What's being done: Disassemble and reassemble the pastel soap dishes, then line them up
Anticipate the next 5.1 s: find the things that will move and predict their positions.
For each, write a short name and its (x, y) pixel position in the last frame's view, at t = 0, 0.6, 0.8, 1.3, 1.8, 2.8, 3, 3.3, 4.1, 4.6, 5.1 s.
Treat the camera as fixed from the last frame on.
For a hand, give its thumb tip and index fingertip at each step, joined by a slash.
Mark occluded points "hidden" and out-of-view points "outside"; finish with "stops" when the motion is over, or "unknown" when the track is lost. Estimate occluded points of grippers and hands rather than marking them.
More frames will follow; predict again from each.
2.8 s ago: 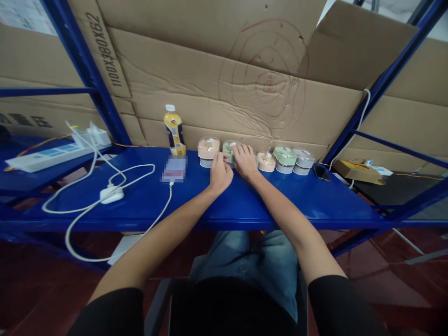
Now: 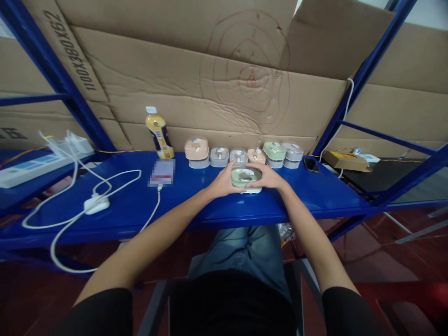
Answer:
green soap dish: (246, 177) (246, 178) (245, 178) (244, 179) (257, 146) (255, 148) (254, 147) (257, 150) stops
grey soap dish: (219, 157) (219, 157) (219, 157) (219, 157) (219, 154) (220, 164) (225, 172) (240, 180) (246, 179) (243, 176) (250, 180)
left hand: (246, 192)/(239, 159) (246, 192)/(240, 160) (245, 192)/(240, 163) (242, 192)/(238, 162) (225, 170)/(226, 154) (228, 173)/(219, 161) (230, 179)/(225, 164) (239, 196)/(247, 170) (243, 184)/(243, 181) (243, 184)/(242, 168) (248, 196)/(248, 164)
right hand: (246, 187)/(243, 167) (245, 190)/(241, 168) (244, 190)/(240, 169) (250, 194)/(245, 169) (252, 154)/(269, 146) (253, 155)/(260, 151) (248, 154)/(252, 158) (236, 191)/(231, 168) (267, 172)/(269, 165) (264, 176)/(265, 160) (249, 193)/(243, 170)

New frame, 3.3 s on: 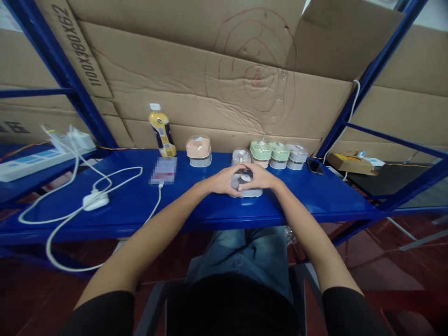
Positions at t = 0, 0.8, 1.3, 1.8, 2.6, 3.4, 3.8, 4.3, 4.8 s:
grey soap dish: (243, 180) (249, 179) (246, 176) (253, 180) (255, 183) (235, 149) (240, 148) stops
left hand: (242, 196)/(250, 170) (246, 184)/(246, 181) (246, 184)/(245, 168) (251, 197)/(252, 164) (250, 199)/(256, 168) (237, 159)/(222, 142) (247, 154)/(232, 145) (235, 145)/(225, 137) (210, 150)/(196, 139)
right hand: (239, 191)/(234, 167) (270, 173)/(273, 166) (267, 177)/(268, 160) (252, 193)/(247, 170) (251, 195)/(246, 174) (277, 155)/(272, 160) (276, 155)/(273, 164) stops

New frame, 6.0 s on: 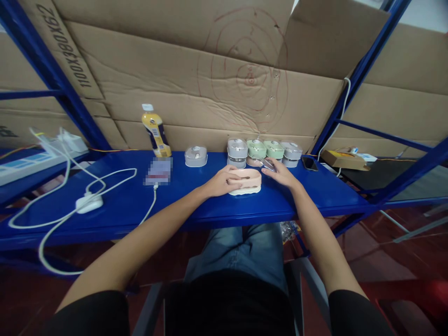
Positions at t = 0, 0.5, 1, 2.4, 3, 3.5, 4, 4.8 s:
peach soap dish: (245, 179) (241, 175) (246, 178) (218, 159) stops
grey soap dish: (196, 156) (196, 156) (196, 156) (196, 156) (198, 154) (233, 176) (245, 178) (234, 173)
left hand: (241, 186)/(243, 182) (241, 186)/(238, 164) (246, 191)/(244, 166) (224, 166)/(212, 156) (205, 161)/(195, 150) (231, 191)/(232, 172) (243, 193)/(244, 164) (237, 179)/(237, 162)
right hand: (260, 170)/(262, 159) (257, 179)/(257, 159) (246, 192)/(242, 169) (249, 179)/(249, 170) (249, 179)/(250, 173) (243, 194)/(243, 163) (243, 189)/(245, 166) (259, 171)/(265, 157)

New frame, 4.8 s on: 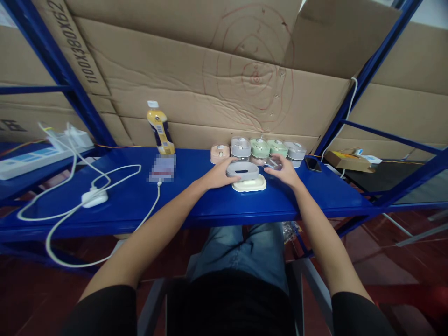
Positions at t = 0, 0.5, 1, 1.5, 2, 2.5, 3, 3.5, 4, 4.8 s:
green soap dish: (260, 147) (260, 147) (260, 147) (260, 147) (260, 147) (260, 147) (253, 146) (238, 145) stops
grey soap dish: (241, 147) (241, 147) (241, 147) (241, 147) (241, 147) (241, 147) (233, 145) (217, 144) stops
peach soap dish: (220, 153) (220, 153) (220, 153) (220, 153) (220, 153) (220, 153) (219, 159) (202, 159) stops
grey soap dish: (242, 170) (251, 175) (251, 177) (248, 175) (221, 140) (220, 144) (213, 145) (196, 145) stops
grey soap dish: (240, 159) (240, 159) (240, 159) (240, 159) (240, 159) (240, 159) (235, 161) (219, 160) stops
peach soap dish: (258, 161) (258, 161) (258, 161) (258, 161) (258, 161) (258, 161) (252, 160) (238, 160) stops
green soap dish: (278, 148) (278, 148) (278, 148) (278, 148) (278, 148) (278, 148) (271, 149) (257, 147) stops
grey soap dish: (277, 161) (277, 161) (277, 161) (277, 161) (277, 161) (277, 161) (269, 161) (256, 160) stops
grey soap dish: (296, 150) (296, 150) (296, 150) (296, 150) (296, 150) (294, 149) (287, 149) (275, 146) (282, 140) (241, 173)
grey soap dish: (295, 162) (295, 162) (295, 162) (295, 162) (295, 162) (295, 162) (285, 161) (272, 159) stops
left hand: (240, 178)/(240, 161) (250, 189)/(248, 162) (248, 193)/(250, 168) (244, 188)/(244, 164) (227, 150)/(207, 136) (225, 145)/(209, 138) (208, 140)/(203, 139) (189, 139)/(187, 142) (200, 136)/(187, 126) (240, 190)/(242, 162)
right hand: (263, 170)/(268, 156) (249, 188)/(248, 166) (248, 192)/(245, 169) (250, 188)/(249, 163) (306, 149)/(311, 149) (305, 143)/(301, 145) (294, 144)/(293, 144) (270, 150)/(285, 141) (279, 146)/(292, 137) (243, 189)/(238, 164)

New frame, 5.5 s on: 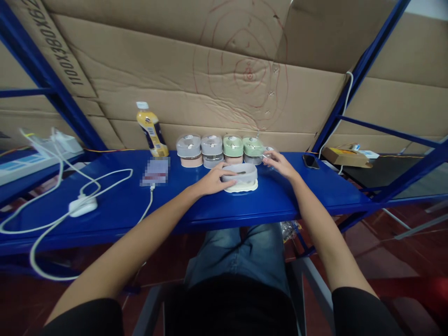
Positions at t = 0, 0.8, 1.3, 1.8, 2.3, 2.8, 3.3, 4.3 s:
grey soap dish: (241, 173) (242, 175) (241, 178) (234, 176) (231, 174) (225, 173) (216, 172) (216, 172)
grey soap dish: (270, 156) (270, 156) (270, 156) (270, 155) (272, 158) (272, 158) (267, 173) (254, 186)
left hand: (236, 182)/(238, 176) (240, 189)/(237, 160) (240, 194)/(240, 164) (232, 190)/(233, 164) (231, 181)/(233, 167) (229, 180)/(230, 166) (241, 184)/(245, 166) (249, 198)/(256, 185)
right hand: (262, 160)/(262, 155) (244, 183)/(239, 163) (240, 188)/(235, 168) (266, 155)/(271, 149) (269, 157)/(278, 153) (268, 161)/(276, 152) (271, 183)/(265, 164) (271, 176)/(273, 162)

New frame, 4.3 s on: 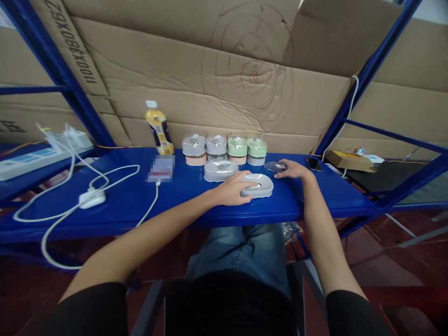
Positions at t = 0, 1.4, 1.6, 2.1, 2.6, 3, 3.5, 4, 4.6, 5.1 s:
grey soap dish: (221, 170) (221, 170) (221, 170) (221, 170) (221, 170) (221, 170) (227, 171) (244, 184) (244, 184) (283, 179)
grey soap dish: (257, 186) (257, 182) (258, 182) (257, 182) (257, 182) (256, 184) (256, 181) (250, 166) (248, 169) (290, 167)
left hand: (251, 198)/(259, 185) (254, 194)/(255, 173) (254, 197)/(251, 165) (254, 198)/(249, 160) (253, 198)/(252, 167) (253, 201)/(252, 170) (229, 163)/(221, 158) (233, 169)/(234, 169) (227, 172)/(234, 170) (232, 173)/(237, 171)
right hand: (273, 177)/(276, 163) (274, 180)/(264, 158) (271, 186)/(258, 162) (266, 193)/(251, 171) (263, 196)/(250, 171) (263, 198)/(249, 172) (264, 195)/(252, 169) (253, 181)/(252, 153) (250, 187)/(250, 158) (286, 180)/(296, 159)

